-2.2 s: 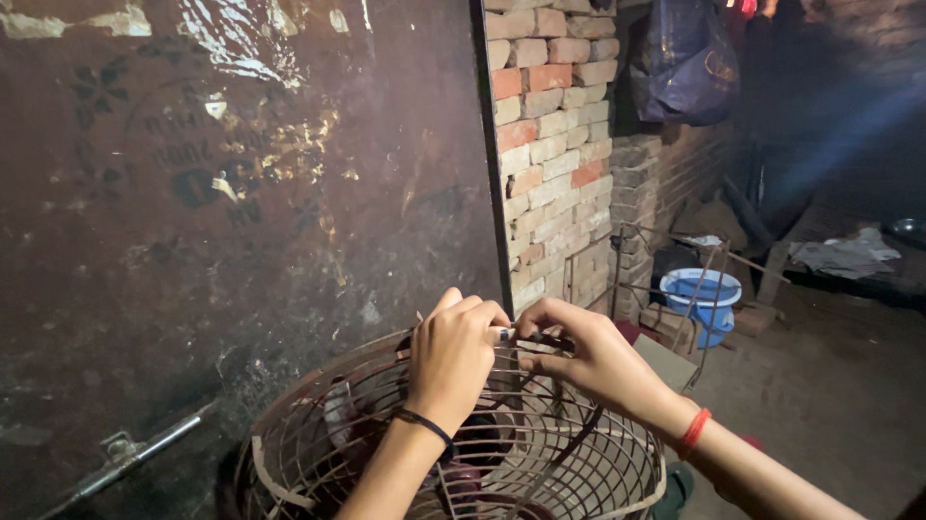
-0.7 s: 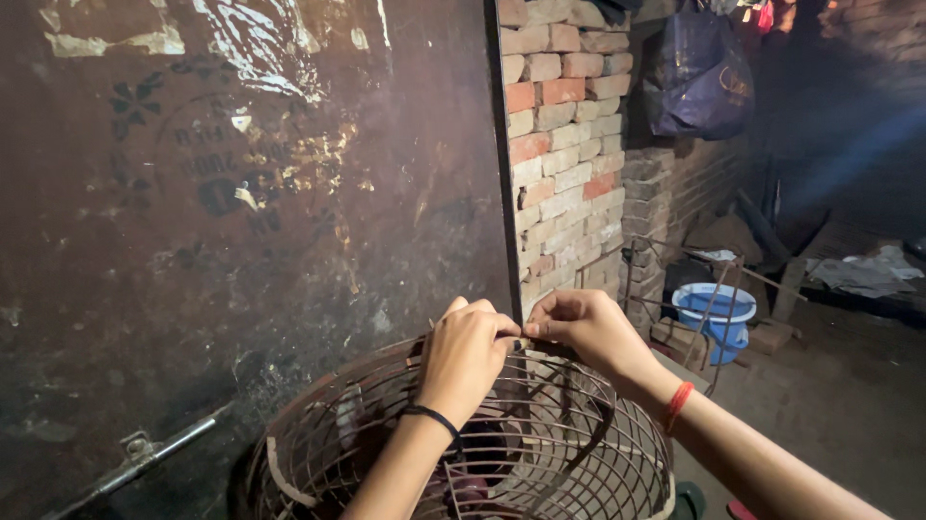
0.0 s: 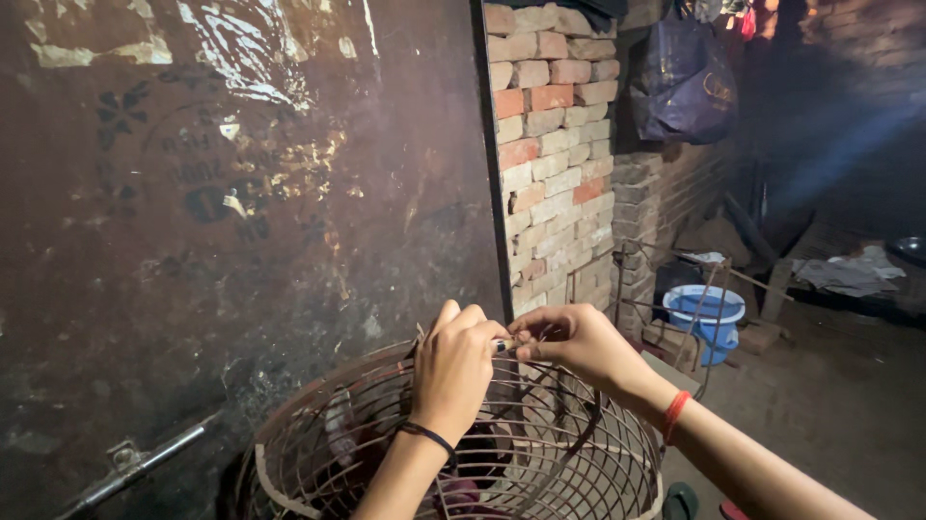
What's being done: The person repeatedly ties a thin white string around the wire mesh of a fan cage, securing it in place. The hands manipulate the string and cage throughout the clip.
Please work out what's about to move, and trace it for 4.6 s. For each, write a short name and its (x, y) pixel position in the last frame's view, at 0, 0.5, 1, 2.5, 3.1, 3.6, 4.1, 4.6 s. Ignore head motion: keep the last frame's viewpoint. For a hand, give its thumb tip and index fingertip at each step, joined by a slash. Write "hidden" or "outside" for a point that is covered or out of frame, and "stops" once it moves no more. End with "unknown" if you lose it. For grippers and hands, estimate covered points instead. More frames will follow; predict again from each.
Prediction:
left hand: (493, 341)/(502, 337) (488, 342)/(515, 316) (486, 339)/(517, 318) (489, 335)/(517, 327) (479, 339)/(504, 306) (486, 338)/(502, 291) stops
right hand: (523, 353)/(514, 334) (537, 340)/(535, 330) (538, 342)/(538, 339) (527, 349)/(516, 327) (516, 342)/(516, 335) (511, 328)/(504, 320) (531, 342)/(504, 331) (526, 344)/(513, 331)

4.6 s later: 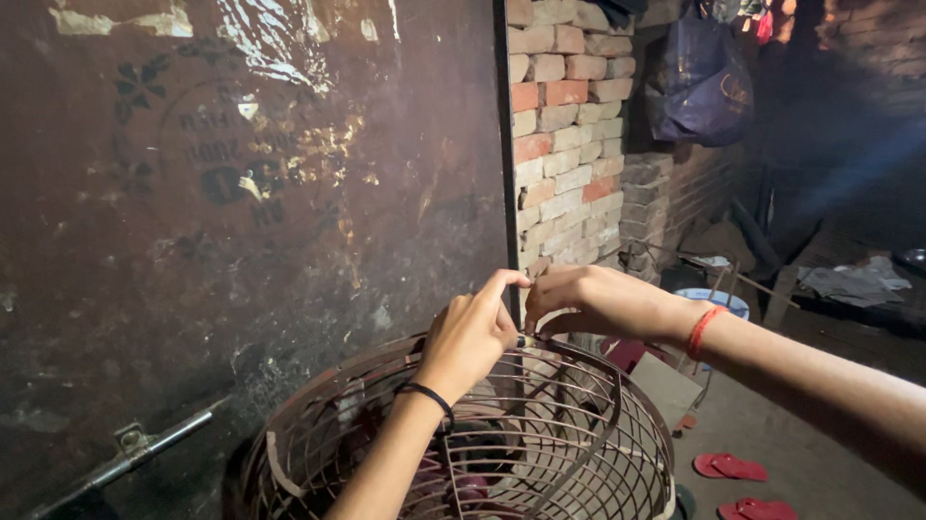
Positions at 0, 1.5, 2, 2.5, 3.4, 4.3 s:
thin white string: (527, 339) (527, 337) (528, 342) (536, 335) (542, 323) (540, 319)
left hand: (504, 333)/(522, 286) (504, 328)/(520, 289) (507, 333)/(524, 322) (524, 348)/(527, 330) (525, 322)/(526, 325) (535, 318)/(531, 317)

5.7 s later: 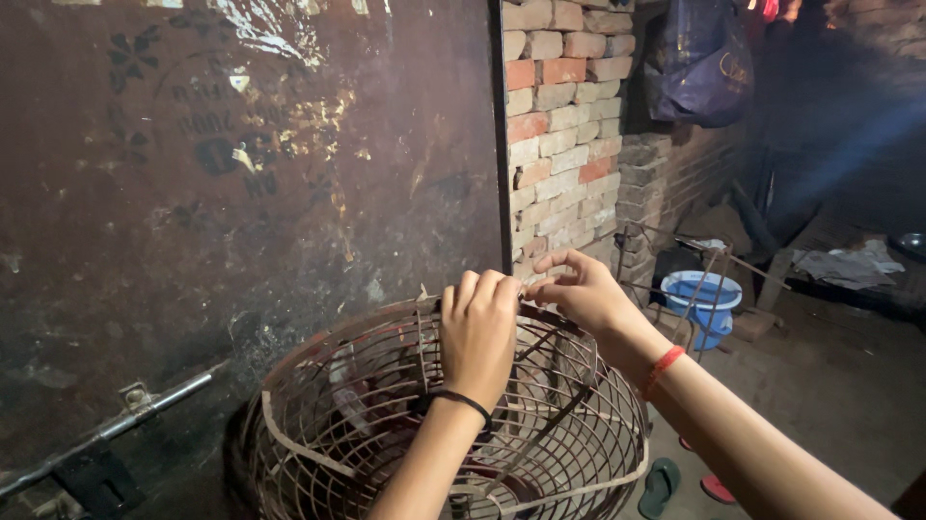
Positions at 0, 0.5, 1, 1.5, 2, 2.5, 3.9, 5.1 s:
left hand: (513, 298)/(515, 288) (531, 299)/(517, 290) (517, 291)/(515, 293) (516, 292)/(511, 292) (516, 301)/(517, 292) (515, 302)/(514, 297) (502, 285)/(502, 274) (519, 299)/(516, 297)
right hand: (539, 294)/(536, 271) (539, 296)/(534, 270) (530, 303)/(528, 292) (534, 306)/(537, 299) (534, 303)/(534, 302) (530, 313)/(529, 301) (524, 302)/(518, 300) (545, 311)/(532, 300)

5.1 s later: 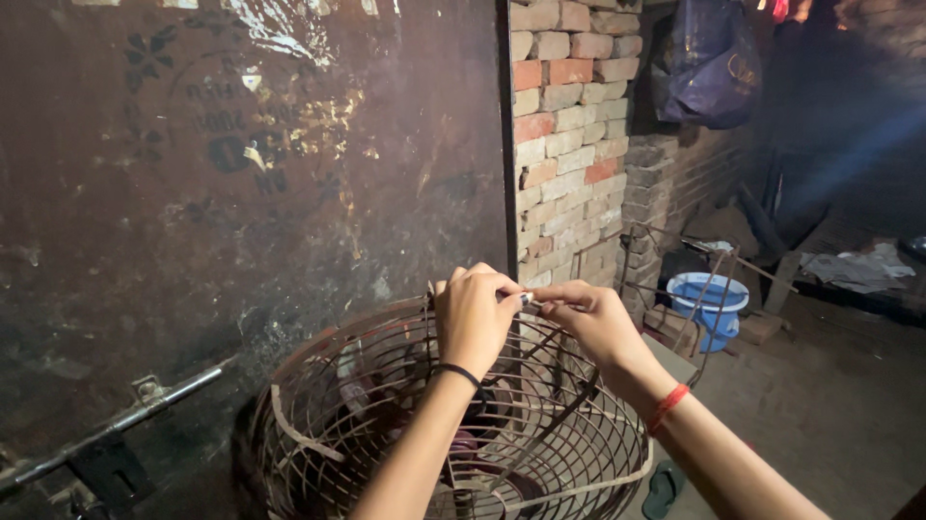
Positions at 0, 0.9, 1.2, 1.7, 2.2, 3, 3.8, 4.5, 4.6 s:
left hand: (522, 298)/(519, 295) (519, 309)/(516, 291) (522, 321)/(515, 278) (525, 312)/(515, 281) (513, 315)/(516, 284) (513, 316)/(510, 278) (514, 306)/(522, 294) (525, 298)/(521, 296) (526, 297)/(521, 294)
right hand: (547, 310)/(535, 298) (538, 306)/(532, 297) (532, 298)/(522, 289) (533, 302)/(526, 295) (536, 303)/(536, 293) (541, 298)/(543, 290) (536, 309)/(537, 301) stops

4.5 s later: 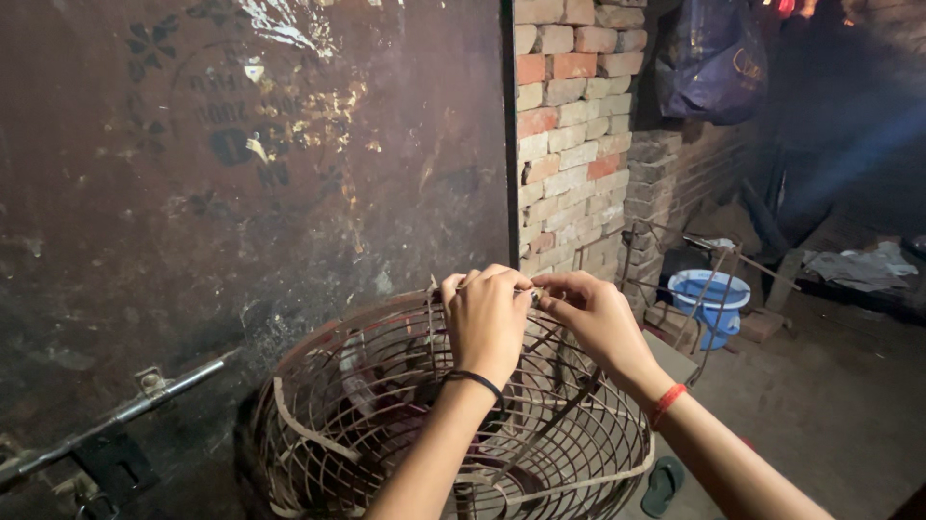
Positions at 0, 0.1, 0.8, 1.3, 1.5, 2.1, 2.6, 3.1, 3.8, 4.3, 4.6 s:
thin white string: (532, 295) (534, 294) (534, 294) (530, 309) (535, 316) hidden hidden (523, 293) (521, 289) hidden hidden
left hand: (531, 293)/(527, 290) (532, 292)/(527, 288) (535, 287)/(533, 284) (527, 310)/(515, 276) (536, 323)/(521, 282) (528, 318)/(524, 285) (517, 313)/(526, 289) (519, 311)/(514, 266) (515, 309)/(514, 274) (527, 316)/(520, 273) (527, 323)/(522, 280)

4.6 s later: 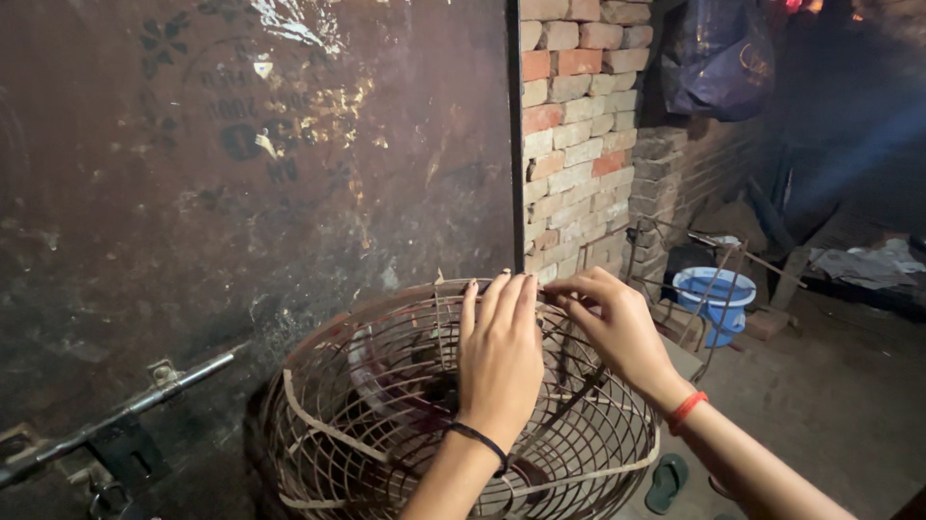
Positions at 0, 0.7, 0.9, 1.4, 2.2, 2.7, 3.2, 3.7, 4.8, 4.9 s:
left hand: (534, 319)/(529, 276) (513, 305)/(524, 246) (514, 304)/(523, 246) (517, 303)/(527, 245) (525, 305)/(522, 234) (540, 296)/(532, 228) (536, 296)/(536, 224) (527, 291)/(532, 232) (532, 282)/(531, 290) (538, 292)/(532, 295)
right hand: (564, 304)/(552, 281) (544, 293)/(549, 276) (551, 293)/(555, 279) (544, 301)/(550, 290) (545, 285)/(548, 274) (547, 286)/(551, 281) (550, 286)/(544, 289) (547, 287)/(543, 290) (558, 295)/(551, 288) (558, 296)/(549, 289)

